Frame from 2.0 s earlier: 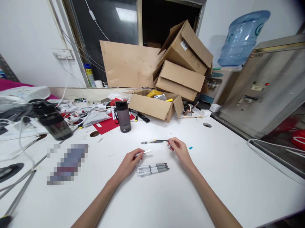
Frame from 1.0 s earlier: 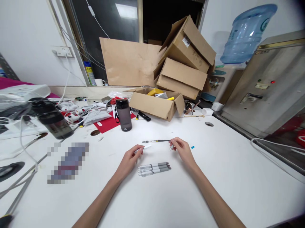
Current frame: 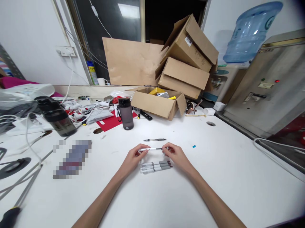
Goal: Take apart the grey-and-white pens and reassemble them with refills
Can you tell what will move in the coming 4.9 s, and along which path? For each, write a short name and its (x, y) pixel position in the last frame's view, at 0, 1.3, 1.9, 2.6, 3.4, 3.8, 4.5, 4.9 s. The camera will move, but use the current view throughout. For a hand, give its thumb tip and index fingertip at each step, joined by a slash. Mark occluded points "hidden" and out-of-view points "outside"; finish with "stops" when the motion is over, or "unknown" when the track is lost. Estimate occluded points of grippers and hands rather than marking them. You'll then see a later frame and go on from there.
white pen with grey grip: (147, 149) (147, 148) (152, 152) stops
right hand: (164, 148)/(163, 152) (167, 143)/(165, 144) (163, 147)/(162, 149) (164, 147)/(160, 150) stops

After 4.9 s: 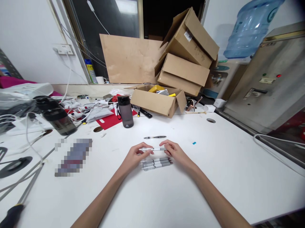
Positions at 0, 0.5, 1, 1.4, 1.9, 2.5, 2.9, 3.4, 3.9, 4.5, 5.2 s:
white pen with grey grip: (153, 149) (147, 158) (156, 151) (175, 143) (178, 142) (178, 142) (179, 141) (180, 141) (180, 141) (181, 139) (156, 152)
left hand: (151, 150)/(153, 150) (150, 147)/(155, 148) (153, 151)/(155, 159) (144, 142)/(148, 149) (143, 142)/(147, 148) (143, 142)/(147, 148) (143, 143)/(147, 148) (143, 143)/(147, 149) (144, 143)/(147, 149) (144, 143)/(148, 149) (154, 152)/(155, 151)
right hand: (164, 144)/(160, 147) (159, 149)/(154, 149) (164, 142)/(161, 144) (185, 130)/(182, 133) (190, 130)/(191, 132) (191, 131)/(193, 132) (192, 131)/(194, 131) (192, 130)/(193, 130) (192, 130)/(194, 131) (187, 132)/(187, 131) (159, 152)/(156, 152)

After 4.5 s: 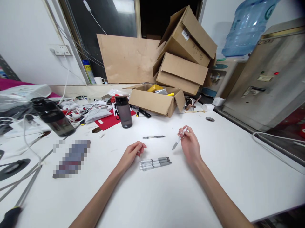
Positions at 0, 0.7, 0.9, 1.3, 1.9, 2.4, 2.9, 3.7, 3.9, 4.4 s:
white pen with grey grip: (179, 139) (154, 152) (156, 151) (152, 140) (153, 154) (153, 157) stops
left hand: (142, 143)/(146, 149) (152, 152)/(153, 151) (151, 149)/(151, 151) (140, 141)/(140, 144) (142, 153)/(142, 155) (141, 158)/(142, 159) (140, 158)/(141, 160) (139, 140)/(139, 136) (140, 140)/(139, 136) (140, 140)/(142, 136)
right hand: (185, 131)/(185, 130) (157, 152)/(154, 152) (157, 153)/(155, 152) (168, 139)/(164, 140) (166, 151)/(164, 153) (166, 154)/(163, 156) (165, 152)/(163, 156) (166, 144)/(166, 136) stops

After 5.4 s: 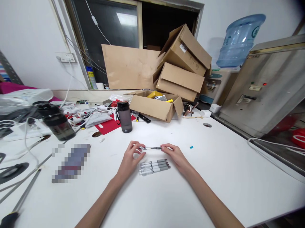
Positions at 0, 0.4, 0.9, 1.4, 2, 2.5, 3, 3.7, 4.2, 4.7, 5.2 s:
clear pen with grey grip: (152, 148) (151, 153) stops
grey pen grip tip: (159, 148) (155, 153) (156, 154) (157, 153) (156, 154) (156, 154) (157, 154) (158, 154) (158, 155) (159, 155) (160, 153)
left hand: (145, 151)/(146, 148) (147, 155)/(148, 155) (150, 156)/(148, 159) (151, 155)/(148, 163) (150, 156)/(147, 164) (150, 155)/(145, 164) (150, 155)/(147, 163) (148, 155)/(147, 164) stops
right hand: (161, 147)/(160, 147) (157, 150)/(157, 153) (161, 151)/(160, 159) (161, 151)/(160, 158) (161, 152)/(160, 159) (158, 153)/(158, 157) (158, 154)/(155, 155) (157, 156)/(155, 155) (155, 157)/(154, 156) (155, 157)/(155, 157) (156, 154)/(155, 154)

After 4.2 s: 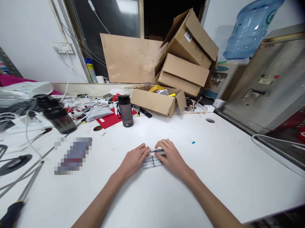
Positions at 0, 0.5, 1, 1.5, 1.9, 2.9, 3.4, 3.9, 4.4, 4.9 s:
clear pen with grey grip: (154, 151) (154, 150) (153, 149) (150, 147) (146, 148) (146, 148) (144, 144) stops
thin black ink refill: hidden hidden hidden (153, 146) (153, 145) (153, 147) (162, 135) (159, 136) stops
grey pen grip tip: (160, 150) (160, 149) (161, 147) (163, 142) (168, 139) (161, 150) (171, 139) (169, 137) (167, 137) (166, 137)
left hand: (149, 149)/(146, 159) (150, 148)/(146, 159) (149, 147)/(146, 158) (148, 145)/(146, 156) (145, 144)/(145, 155) (146, 146)/(144, 156) (141, 143)/(138, 153) stops
right hand: (157, 152)/(156, 151) (157, 152)/(156, 151) (158, 149)/(156, 149) (162, 145)/(160, 142) (166, 140)/(164, 138) (161, 144)/(161, 151) (174, 134)/(171, 140) (170, 137)/(168, 137) stops

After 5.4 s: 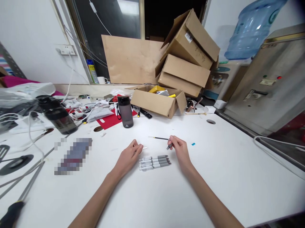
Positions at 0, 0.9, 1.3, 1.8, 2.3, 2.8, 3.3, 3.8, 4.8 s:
thin black ink refill: (160, 138) (158, 137) (156, 139) (157, 138) (163, 137) (160, 137) (156, 142) (154, 145) (150, 146)
grey pen grip tip: (169, 146) (166, 142) (167, 141) (166, 141) (172, 147) (169, 145) (167, 141) (165, 144) (165, 141)
right hand: (170, 136)/(169, 146) (168, 138)/(167, 142) (166, 140)/(165, 140) (167, 139)/(167, 141) (174, 134)/(172, 146) (170, 137)/(169, 144) (166, 141)/(166, 142) (163, 145)/(162, 145) (166, 141)/(165, 140)

